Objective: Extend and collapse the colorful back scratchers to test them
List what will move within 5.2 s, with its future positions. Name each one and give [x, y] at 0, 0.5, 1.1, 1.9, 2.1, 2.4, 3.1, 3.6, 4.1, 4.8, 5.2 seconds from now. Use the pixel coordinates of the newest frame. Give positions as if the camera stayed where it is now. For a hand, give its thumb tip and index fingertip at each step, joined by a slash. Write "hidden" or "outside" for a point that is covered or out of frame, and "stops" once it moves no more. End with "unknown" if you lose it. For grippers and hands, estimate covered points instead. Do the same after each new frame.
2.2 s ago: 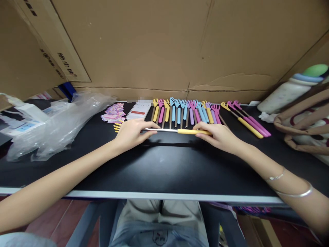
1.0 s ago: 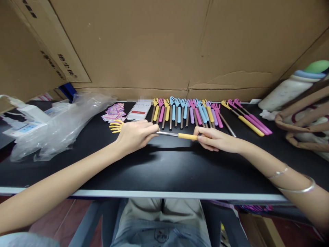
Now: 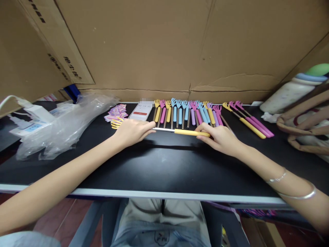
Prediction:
left hand: [156, 130]/[146, 131] [156, 132]/[146, 133] [157, 131]/[149, 133] stops
right hand: [197, 136]/[198, 134] [197, 138]/[199, 140] [199, 131]/[199, 132] [200, 132]/[199, 138] [200, 133]/[200, 142] [198, 133]/[199, 138] [197, 135]/[198, 136] [195, 137]/[197, 144] [197, 133]/[197, 145] [198, 136]/[198, 140] [198, 137]/[200, 146]

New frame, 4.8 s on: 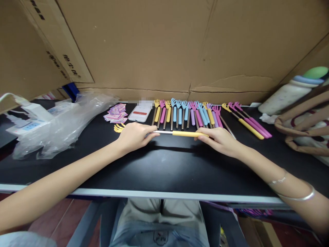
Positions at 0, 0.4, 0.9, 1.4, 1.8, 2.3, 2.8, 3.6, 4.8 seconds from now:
yellow telescopic back scratcher: [162, 132] [162, 133] [163, 131] [163, 132] [163, 134] [163, 132] [170, 128] [172, 122] [171, 128]
left hand: [157, 132]/[150, 135] [158, 133]/[149, 135] [158, 132]/[151, 133] [159, 133]/[150, 135] [159, 135]/[150, 136] [160, 133]/[151, 132] [151, 131]/[146, 129] [146, 121]/[145, 120] [151, 126]/[147, 126]
right hand: [197, 137]/[197, 140] [198, 137]/[199, 146] [197, 135]/[199, 141] [198, 136]/[201, 138] [196, 138]/[201, 142] [196, 137]/[204, 141] [207, 129]/[213, 130] [207, 126]/[210, 131] [205, 128]/[207, 139]

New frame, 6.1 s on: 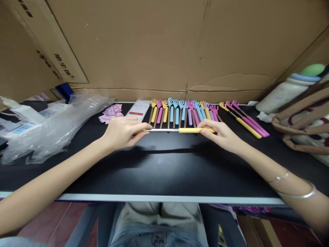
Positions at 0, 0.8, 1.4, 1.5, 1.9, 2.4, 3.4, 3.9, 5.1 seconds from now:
right hand: [199, 131]/[199, 133] [196, 130]/[195, 134] [199, 131]/[199, 132] [198, 133]/[198, 132] [198, 133]/[197, 132] [197, 135]/[196, 135] [194, 135]/[191, 143] [193, 136]/[190, 143] [196, 133]/[197, 137]

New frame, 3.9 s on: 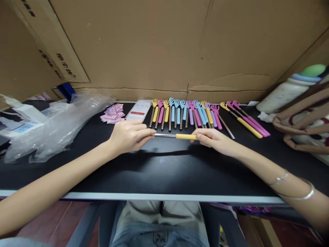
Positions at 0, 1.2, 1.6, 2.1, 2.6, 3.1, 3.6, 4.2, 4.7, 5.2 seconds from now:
yellow telescopic back scratcher: [165, 135] [162, 129] [163, 131] [164, 132] [168, 130] stops
left hand: [154, 134]/[153, 133] [150, 129]/[147, 128] [152, 131]/[149, 131] [152, 131]/[149, 132] [156, 131]/[153, 130] [152, 130]/[151, 128] [146, 130]/[149, 130] [148, 130]/[146, 129] [148, 130]/[144, 130] [148, 129]/[143, 130]
right hand: [194, 135]/[192, 142] [197, 132]/[198, 137] [198, 132]/[198, 139] [198, 132]/[197, 141] [200, 127]/[198, 136] [200, 130]/[201, 134] [200, 132]/[201, 134] [200, 132]/[201, 135] [199, 132]/[200, 137] [199, 132]/[202, 139]

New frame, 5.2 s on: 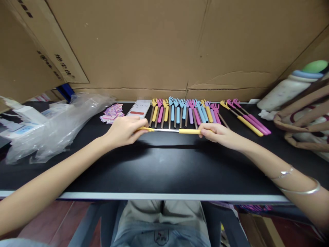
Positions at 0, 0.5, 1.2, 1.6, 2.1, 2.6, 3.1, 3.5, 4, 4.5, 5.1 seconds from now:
yellow telescopic back scratcher: [170, 130] [168, 131] [172, 137] [173, 135] [178, 131] [184, 124] [185, 123] [183, 126] [176, 135] [176, 137] [180, 131]
left hand: [147, 129]/[142, 130] [148, 129]/[140, 128] [161, 137]/[156, 136] [163, 134]/[155, 134] [149, 131]/[142, 130] [117, 124]/[109, 124] [118, 122]/[109, 123] [114, 124]/[105, 125] [149, 135]/[140, 136] [164, 135]/[157, 138] [135, 129]/[125, 129]
right hand: [199, 131]/[202, 138] [195, 134]/[199, 139] [183, 139]/[184, 139] [183, 137]/[185, 136] [206, 135]/[211, 134] [249, 126]/[253, 126] [252, 123]/[254, 124] [258, 130]/[258, 127] [208, 138]/[211, 138] [187, 140]/[187, 139] [225, 132]/[232, 133]

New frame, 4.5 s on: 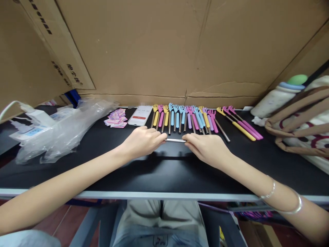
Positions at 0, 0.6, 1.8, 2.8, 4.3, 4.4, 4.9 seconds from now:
yellow telescopic back scratcher: [175, 140] [179, 134] [184, 122] [176, 140] [182, 129] [181, 129] [180, 127]
left hand: [165, 138]/[158, 141] [138, 133]/[129, 132] [99, 118]/[93, 118] [167, 138]/[158, 140] [114, 127]/[112, 124] [112, 127]/[110, 124] [120, 125]/[114, 125]
right hand: [185, 143]/[186, 142] [219, 137]/[226, 137] [268, 128]/[268, 127] [187, 141]/[188, 140] [245, 133]/[251, 132] [249, 134]/[255, 132] [238, 130]/[243, 130]

